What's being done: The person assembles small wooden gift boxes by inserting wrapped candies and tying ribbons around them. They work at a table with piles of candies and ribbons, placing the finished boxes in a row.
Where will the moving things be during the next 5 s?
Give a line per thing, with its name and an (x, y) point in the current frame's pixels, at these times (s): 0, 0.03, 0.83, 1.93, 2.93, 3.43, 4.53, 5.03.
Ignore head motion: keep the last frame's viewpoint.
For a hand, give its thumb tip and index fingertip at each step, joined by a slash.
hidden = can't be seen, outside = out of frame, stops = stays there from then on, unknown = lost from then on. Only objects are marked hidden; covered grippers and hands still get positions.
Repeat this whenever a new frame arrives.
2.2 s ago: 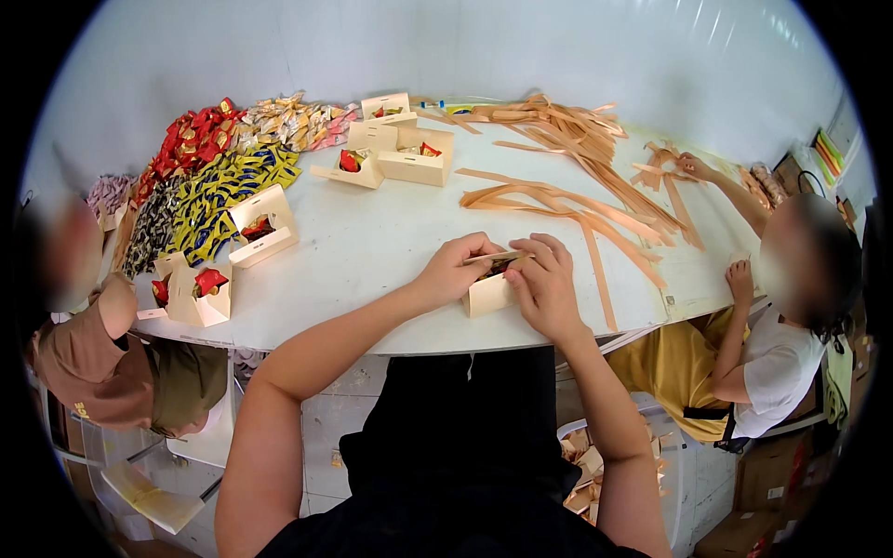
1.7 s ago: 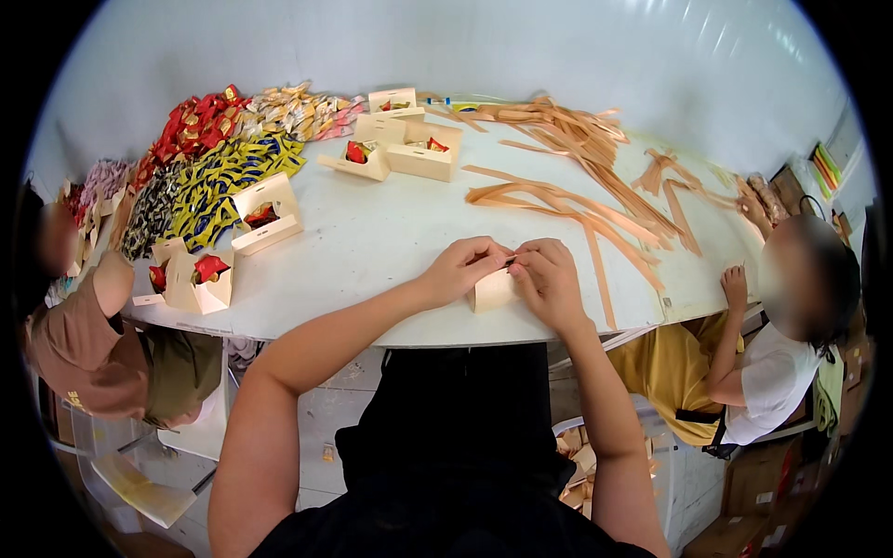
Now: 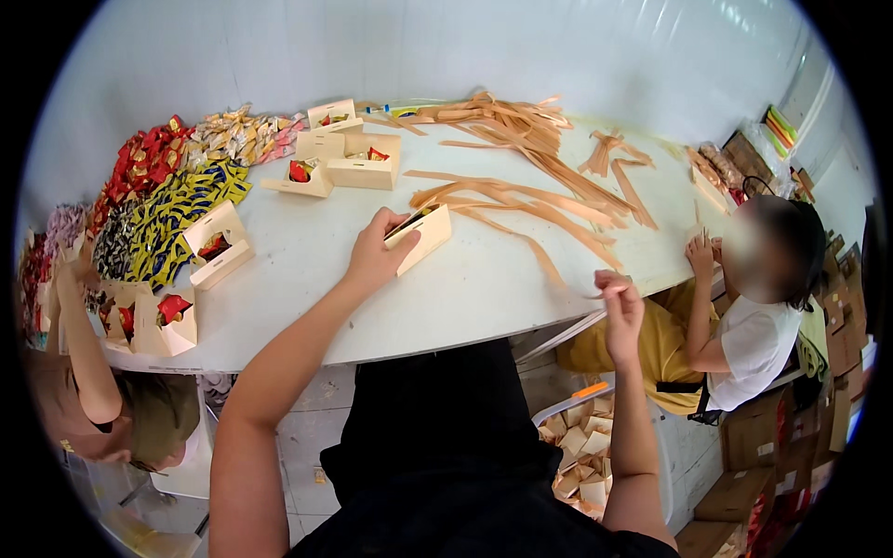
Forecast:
cream gift box with candies: (421, 237) (420, 236) (441, 260) (441, 279) (453, 273) (454, 281) (463, 279) (470, 280)
peach satin ribbon: (527, 241) (527, 246) (553, 369) (455, 260) (434, 253) (467, 261) (468, 247) (462, 265)
left hand: (416, 234)/(404, 228) (415, 234)/(403, 228) (436, 254)/(433, 237) (439, 257)/(440, 254) (429, 251)/(416, 272) (441, 208)/(457, 222) (471, 234)/(483, 243) (470, 241)/(478, 247)
right hand: (603, 290)/(603, 288) (615, 285)/(612, 285) (549, 287)/(536, 282) (452, 257)/(451, 269) (446, 267)/(471, 275) (443, 266)/(464, 272) (494, 220)/(488, 228) (476, 260)/(479, 242)

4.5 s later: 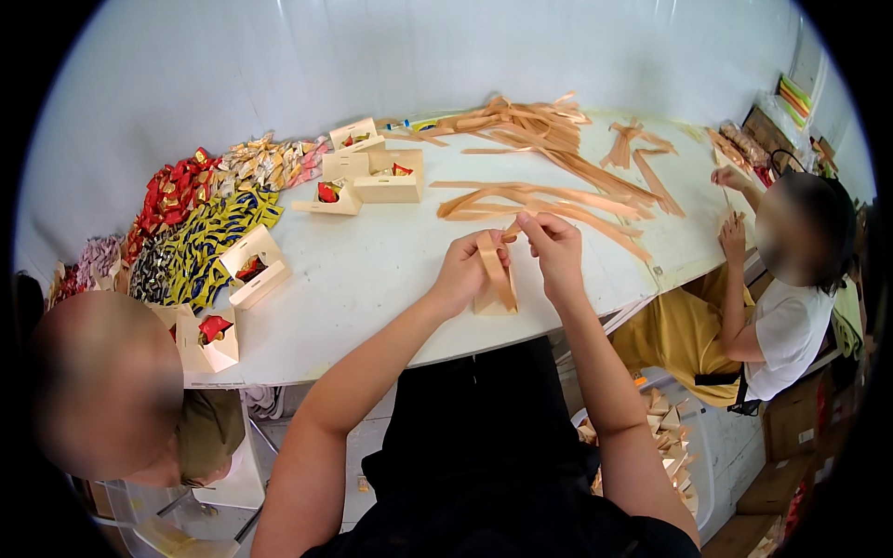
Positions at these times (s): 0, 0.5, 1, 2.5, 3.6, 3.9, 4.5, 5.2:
cream gift box with candies: (494, 283) (500, 283) (501, 289) (498, 274) (504, 265) (507, 265) (499, 290) (499, 297)
peach satin ribbon: (495, 251) (490, 269) (491, 264) (499, 240) (503, 251) (510, 261) (510, 258) (517, 268)
left hand: (498, 238)/(511, 247) (498, 245)/(506, 251) (501, 244)/(509, 241) (474, 228)/(501, 228) (488, 253)/(484, 249) (498, 272)/(499, 274) (505, 264)/(513, 251) (506, 263)/(500, 253)
right hand: (519, 223)/(515, 232) (504, 264)/(506, 246) (511, 244)/(517, 256) (537, 223)/(525, 227) (525, 251)/(536, 237) (523, 252)/(527, 252) (516, 267)/(524, 290) (515, 281)/(518, 287)

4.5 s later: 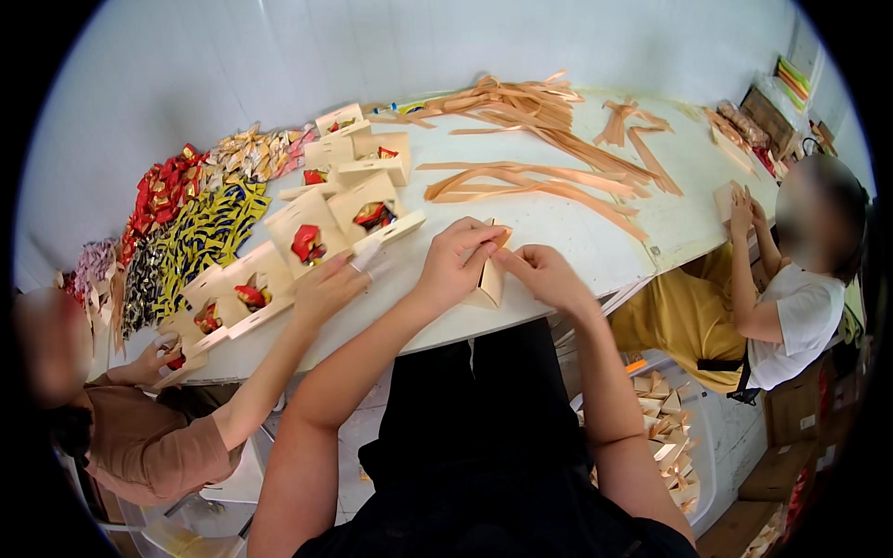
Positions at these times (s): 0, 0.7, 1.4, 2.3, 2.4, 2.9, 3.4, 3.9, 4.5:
cream gift box with candies: (490, 272) (490, 280) (491, 280) (564, 298) (623, 346) hidden hidden hidden hidden
peach satin ribbon: (501, 239) (508, 249) (510, 257) (568, 291) (614, 334) hidden hidden hidden hidden
cream gift box with candies: (257, 289) (257, 289) (257, 289) (257, 289) (257, 289) (419, 190) (469, 299) (488, 313) (486, 313)
left hand: (495, 245)/(503, 232) (495, 244)/(490, 234) (495, 241)/(495, 233) (491, 242)/(489, 236) (470, 236)/(464, 225) (422, 224)/(423, 221) (462, 349)/(466, 344) (479, 319)/(475, 313) (476, 316)/(474, 309)
right hand: (507, 248)/(517, 272) (506, 262)/(510, 269) (502, 255)/(504, 251) (612, 295)/(614, 305) (659, 333)/(666, 340) (619, 336)/(633, 329) (468, 244)/(472, 240) (478, 299)/(478, 290) (468, 300)/(474, 284)

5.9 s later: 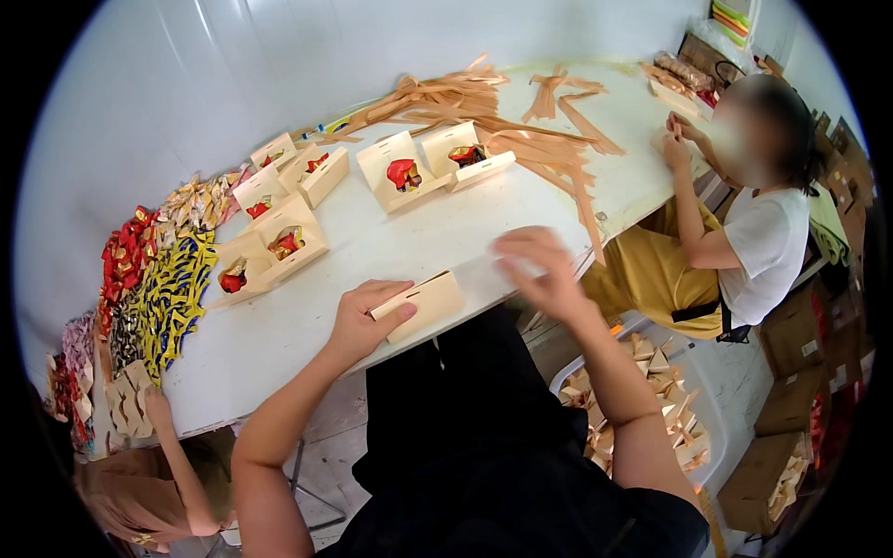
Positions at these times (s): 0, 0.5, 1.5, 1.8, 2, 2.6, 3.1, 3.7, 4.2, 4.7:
cream gift box with candies: (421, 304) (411, 273) (405, 270) (407, 272) (409, 272) (408, 286) (415, 278) (417, 273) (423, 289) (424, 285)
peach satin ribbon: (586, 216) (587, 217) (507, 330) (460, 287) (420, 270) (411, 268) (384, 272) (404, 264) (414, 240) (409, 237)
left hand: (412, 310)/(413, 288) (402, 277)/(396, 251) (400, 273)/(396, 257) (406, 277)/(401, 256) (403, 277)/(401, 255) (396, 269)/(403, 267) (296, 274)/(295, 269) (390, 246)/(406, 253) (418, 240)/(428, 235) (425, 242)/(441, 253)
right hand: (509, 267)/(502, 250) (609, 245)/(601, 231) (459, 252)/(459, 277) (426, 269)/(430, 281) (426, 267)/(430, 280) (415, 268)/(424, 274) (416, 277)/(437, 276) (412, 279)/(436, 276) (423, 245)/(437, 258) (430, 208)/(449, 233)

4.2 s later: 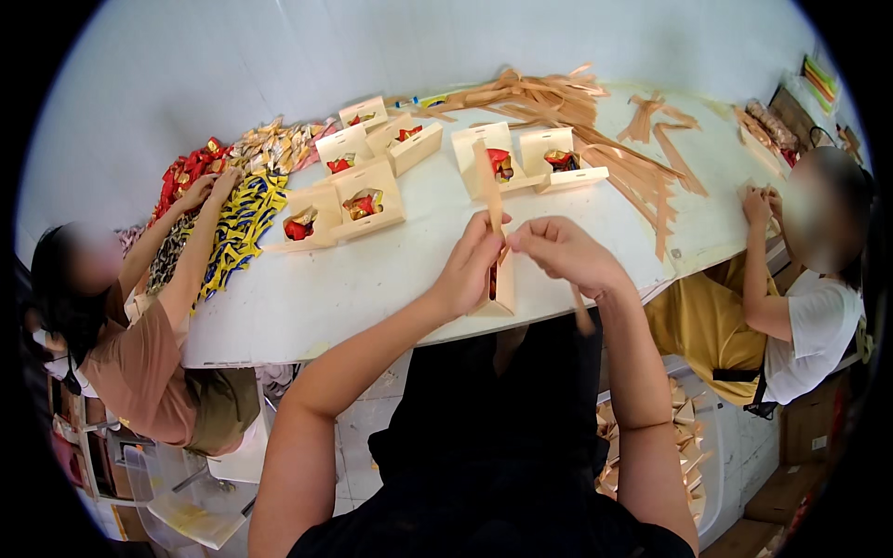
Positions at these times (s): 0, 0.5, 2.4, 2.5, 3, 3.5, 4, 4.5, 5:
cream gift box with candies: (495, 283) (498, 279) (512, 266) (518, 267) (507, 261) (512, 253) (492, 278) (501, 277) (498, 285)
peach satin ribbon: (500, 232) (494, 228) (516, 246) (520, 249) (508, 245) (515, 253) (495, 249) (506, 246) (508, 255)
left hand: (499, 233)/(510, 230) (505, 237)/(517, 251) (445, 219)/(464, 249) (449, 219)/(455, 261) (495, 260)/(495, 243) (500, 273)/(503, 272) (489, 242)/(496, 235) (502, 256)/(489, 242) (496, 255)/(500, 236)
right hand: (505, 239)/(514, 256) (519, 204)/(530, 233) (583, 238)/(568, 242) (583, 237)/(568, 241) (523, 246)/(528, 232) (529, 244)/(535, 247) (497, 254)/(508, 258) (501, 231)/(512, 248) (506, 273)/(510, 270)

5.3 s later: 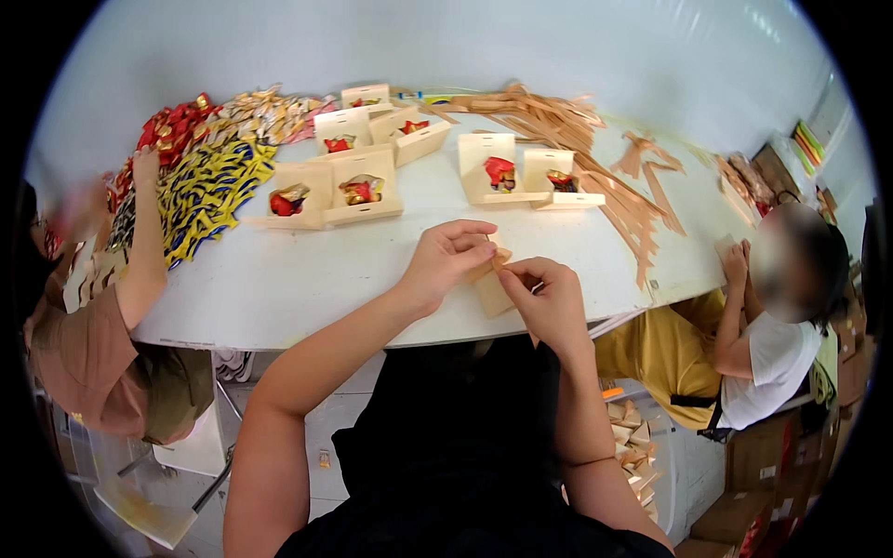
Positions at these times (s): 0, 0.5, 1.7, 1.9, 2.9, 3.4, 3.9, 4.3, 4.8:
cream gift box with candies: (494, 283) (482, 288) (615, 386) hidden hidden hidden hidden hidden hidden
peach satin ribbon: (501, 259) (510, 260) (635, 378) hidden hidden hidden hidden hidden hidden
cream gift box with candies: (495, 170) (495, 170) (495, 170) (495, 170) (480, 285) (480, 296) (505, 292) (490, 268) (488, 266)
peach satin ribbon: hidden hidden hidden hidden hidden hidden (642, 253) (642, 251) (663, 245)
left hand: (487, 248)/(495, 232) (498, 244)/(499, 233) (489, 240)/(485, 244) (492, 240)/(488, 243) (474, 228)/(480, 244) (488, 272)/(499, 267) (503, 297)/(507, 268) (491, 272)/(484, 242) (491, 269)/(482, 240)
right hand: (505, 275)/(507, 273) (508, 262)/(507, 258) (715, 362)/(714, 356) (659, 364)/(680, 350) (515, 336)/(506, 328) (496, 296)/(502, 289) (513, 278)/(522, 263) (637, 272)/(650, 276) (700, 266)/(686, 265)

